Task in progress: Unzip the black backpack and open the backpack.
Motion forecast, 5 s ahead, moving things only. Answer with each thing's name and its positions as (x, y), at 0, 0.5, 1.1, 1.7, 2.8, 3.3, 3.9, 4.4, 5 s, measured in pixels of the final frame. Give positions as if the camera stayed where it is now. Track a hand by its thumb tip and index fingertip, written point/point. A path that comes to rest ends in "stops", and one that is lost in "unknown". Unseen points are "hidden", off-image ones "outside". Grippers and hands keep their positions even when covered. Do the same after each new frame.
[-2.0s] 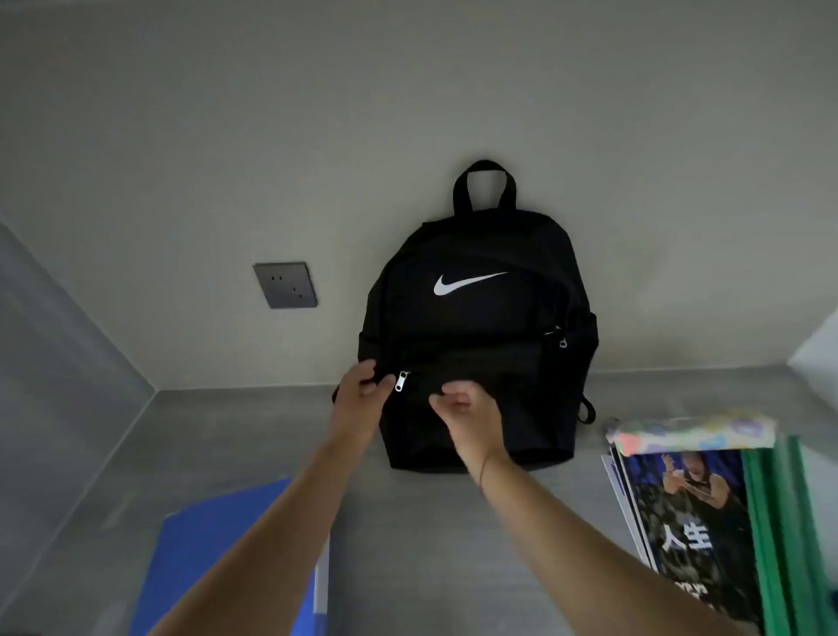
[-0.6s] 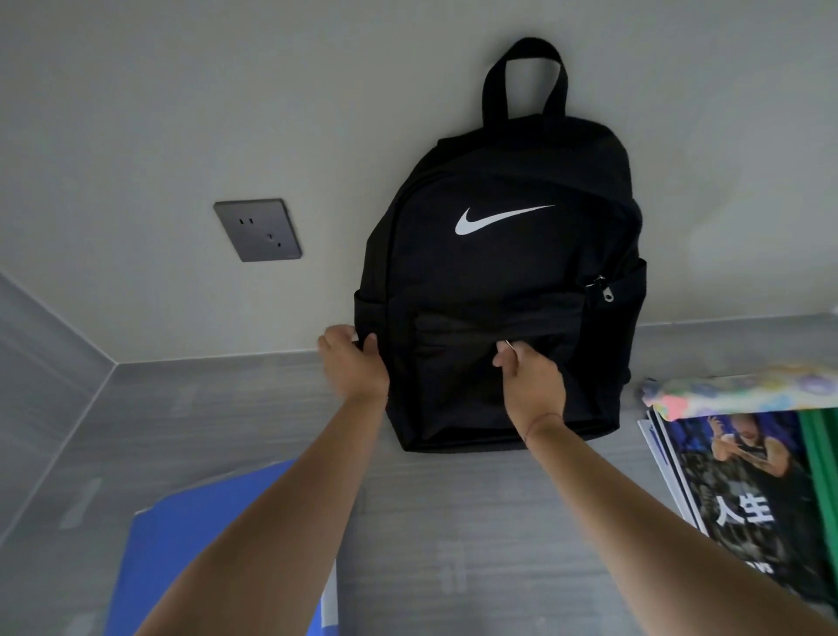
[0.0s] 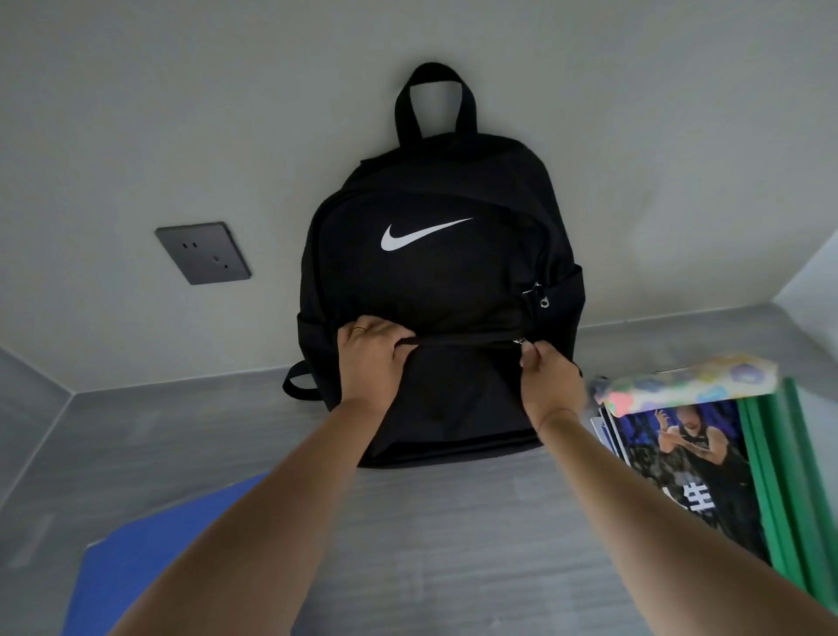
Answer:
black Nike backpack: (440, 295) (445, 303) (461, 303) (467, 315) (496, 375) (463, 404) (456, 383) (438, 390) (473, 413)
left hand: (412, 341)/(412, 337) (487, 317)/(474, 292) (563, 308)/(568, 299) (580, 271)/(573, 277) (330, 190)/(339, 232) (331, 222)/(336, 239) (300, 357)/(309, 373) (333, 263)/(268, 241) (484, 196)/(463, 201)
right hand: (531, 339)/(527, 361) (539, 292)/(533, 318) (580, 309)/(579, 315) (566, 313)/(576, 308) (574, 268)/(599, 278) (405, 232)/(425, 226) (468, 237)/(484, 237) (457, 184)/(464, 185) (566, 207)/(526, 262)

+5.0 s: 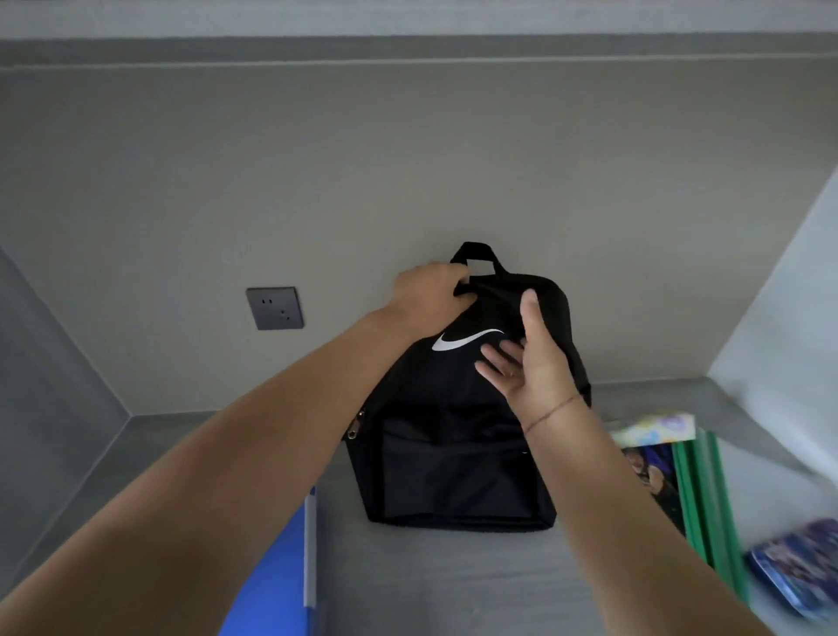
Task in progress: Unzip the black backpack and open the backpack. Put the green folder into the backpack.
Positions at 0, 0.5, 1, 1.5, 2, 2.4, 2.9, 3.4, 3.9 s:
black Nike backpack: (465, 400) (474, 420) (465, 553) (486, 605) (492, 603) (510, 609) (506, 592) (497, 590) (561, 527)
left hand: (475, 285)/(463, 287) (428, 217)/(420, 241) (438, 463)/(445, 450) (438, 608)/(443, 569) outside/(471, 591) (469, 525)/(481, 543) (408, 476)/(414, 491) (399, 495)/(375, 506) (585, 465)/(585, 466)
right hand: (516, 295)/(498, 323) (486, 295)/(458, 283) (476, 502)/(452, 503) outside outside (577, 500)/(571, 503) (539, 474)/(537, 481) (551, 503)/(583, 528) (687, 493)/(687, 501)

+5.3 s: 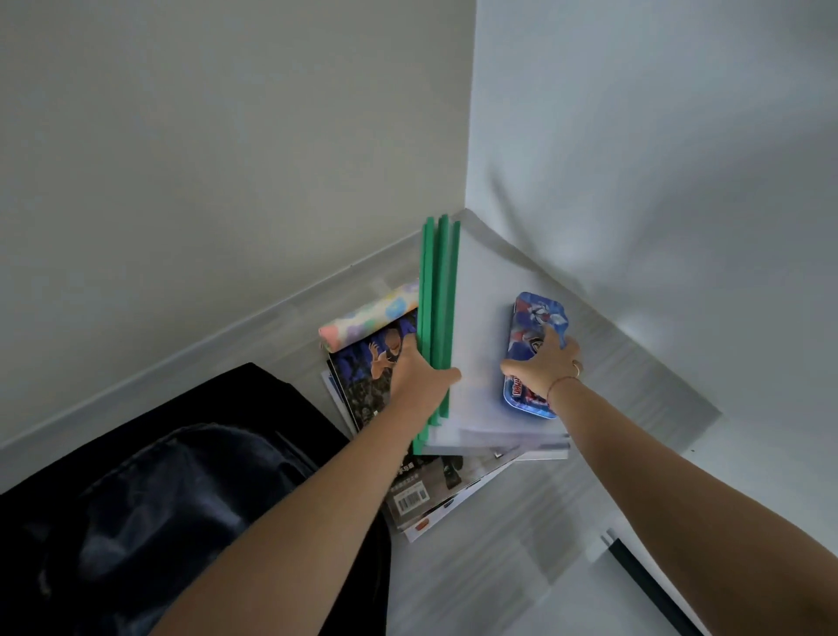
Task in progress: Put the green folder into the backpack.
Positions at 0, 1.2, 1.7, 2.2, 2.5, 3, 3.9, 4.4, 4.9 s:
black Nike backpack: (183, 511) (183, 511) (183, 511) (183, 511) (183, 511) (183, 511) (150, 635) outside (188, 597)
translucent folders with green spines: (487, 334) (428, 256) (427, 319) (397, 299) (314, 384) (186, 607) outside outside outside
left hand: (456, 371)/(429, 344) (346, 366)/(340, 332) (383, 341)/(364, 326) (361, 321)/(350, 313) (248, 369)/(254, 363) (108, 544)/(162, 533) outside/(205, 630) outside/(220, 625) outside/(206, 578)
right hand: (505, 364)/(544, 326) (492, 307)/(477, 292) (485, 333)/(480, 322) (477, 310)/(477, 309) (428, 357)/(422, 359) (328, 528)/(336, 510) outside (403, 621)/(399, 631) outside

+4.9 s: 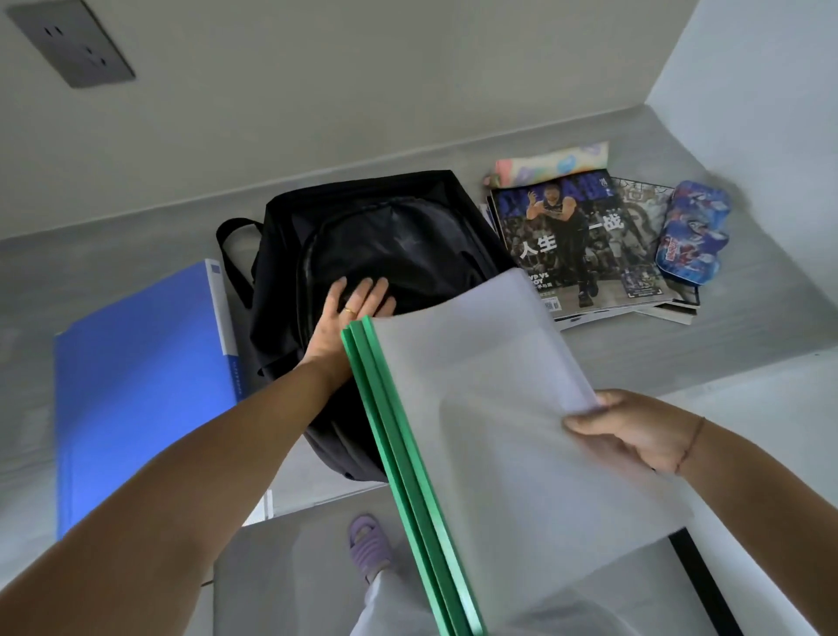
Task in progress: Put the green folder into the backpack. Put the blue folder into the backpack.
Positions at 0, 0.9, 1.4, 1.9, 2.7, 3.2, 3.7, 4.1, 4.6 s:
black Nike backpack: (380, 302) (385, 305) (396, 305) (398, 308) (398, 318) (391, 305) stops
translucent folders with green spines: (504, 446) (475, 463) (472, 426) (432, 395) (416, 348) (434, 363) stops
left hand: (383, 333)/(392, 296) (384, 273)/(363, 279) (389, 293)/(374, 287) (387, 286)/(371, 282) (392, 292)/(374, 293) (470, 239)/(465, 229) (560, 268)/(531, 247) (506, 220)/(516, 214) (204, 264)/(206, 251)
right hand: (565, 427)/(551, 420) (515, 393)/(511, 414) (524, 369)/(520, 391) (489, 378)/(482, 393) (480, 348)/(476, 339) (559, 253)/(561, 265) (616, 260)/(626, 261) (560, 198)/(551, 190) (257, 224)/(249, 214)

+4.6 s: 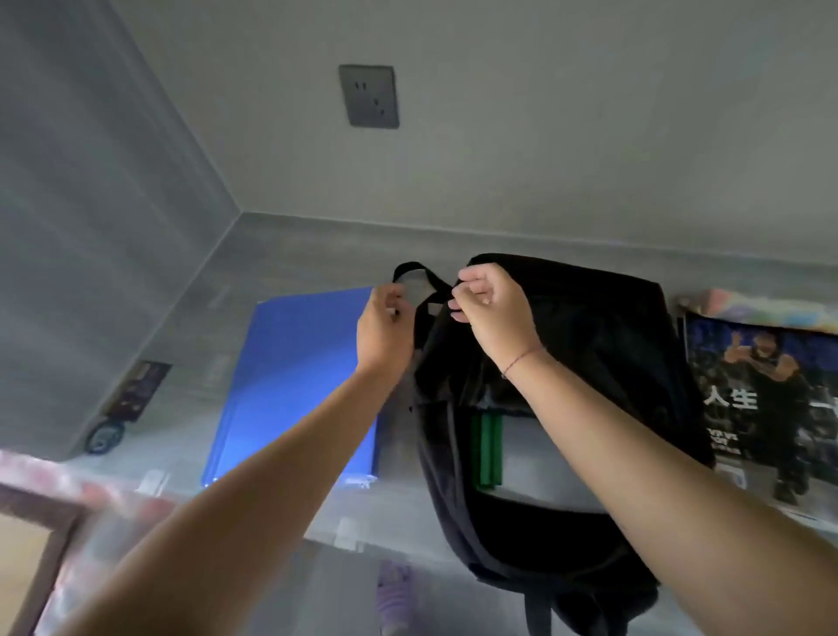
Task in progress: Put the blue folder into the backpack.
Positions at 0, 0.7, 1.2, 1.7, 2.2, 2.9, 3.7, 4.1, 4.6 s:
black Nike backpack: (563, 420) (563, 420) (563, 420) (563, 420) (563, 420) (522, 378) (557, 396) (554, 398) (550, 387)
blue folder: (301, 387) (297, 387) (225, 250) (253, 289) (425, 346) (640, 594) outside (597, 590) (566, 525)
left hand: (399, 303)/(402, 291) (256, 371)/(255, 376) (194, 272)/(201, 261) (226, 323)/(221, 308) (371, 324)/(379, 318) (506, 397)/(547, 358) (544, 368)/(533, 356) (535, 374)/(532, 365) (524, 377)/(526, 373)
right hand: (462, 289)/(457, 277) (342, 368)/(362, 367) (285, 279)/(287, 243) (313, 331)/(308, 306) (498, 331)/(499, 318) (714, 558)/(700, 549) (660, 567)/(637, 569) (662, 525)/(658, 535) (623, 461)/(624, 473)

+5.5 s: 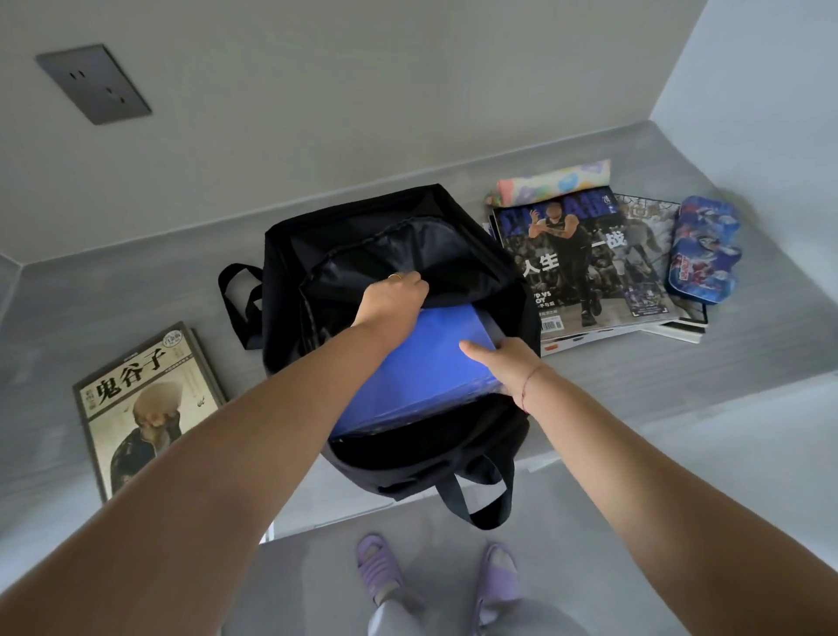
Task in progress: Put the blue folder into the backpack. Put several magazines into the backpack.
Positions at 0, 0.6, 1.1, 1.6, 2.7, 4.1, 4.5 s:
black Nike backpack: (403, 338) (399, 339) (381, 332) stops
blue folder: (419, 370) (420, 370) (404, 357) stops
stack of basketball magazines: (589, 265) (589, 265) (589, 265) (578, 272) (622, 231) (624, 262) (598, 249)
left hand: (412, 300)/(415, 289) (439, 314)/(426, 293) (571, 275)/(560, 272) (535, 268)/(506, 280) (566, 226)/(571, 220) (578, 252)/(552, 256) (535, 224)/(526, 229)
right hand: (460, 340)/(470, 350) (472, 349)/(482, 362) (611, 276)/(615, 278) (621, 250)/(634, 257) (688, 274)/(698, 229) (660, 297)/(659, 293) (657, 242)/(646, 227)

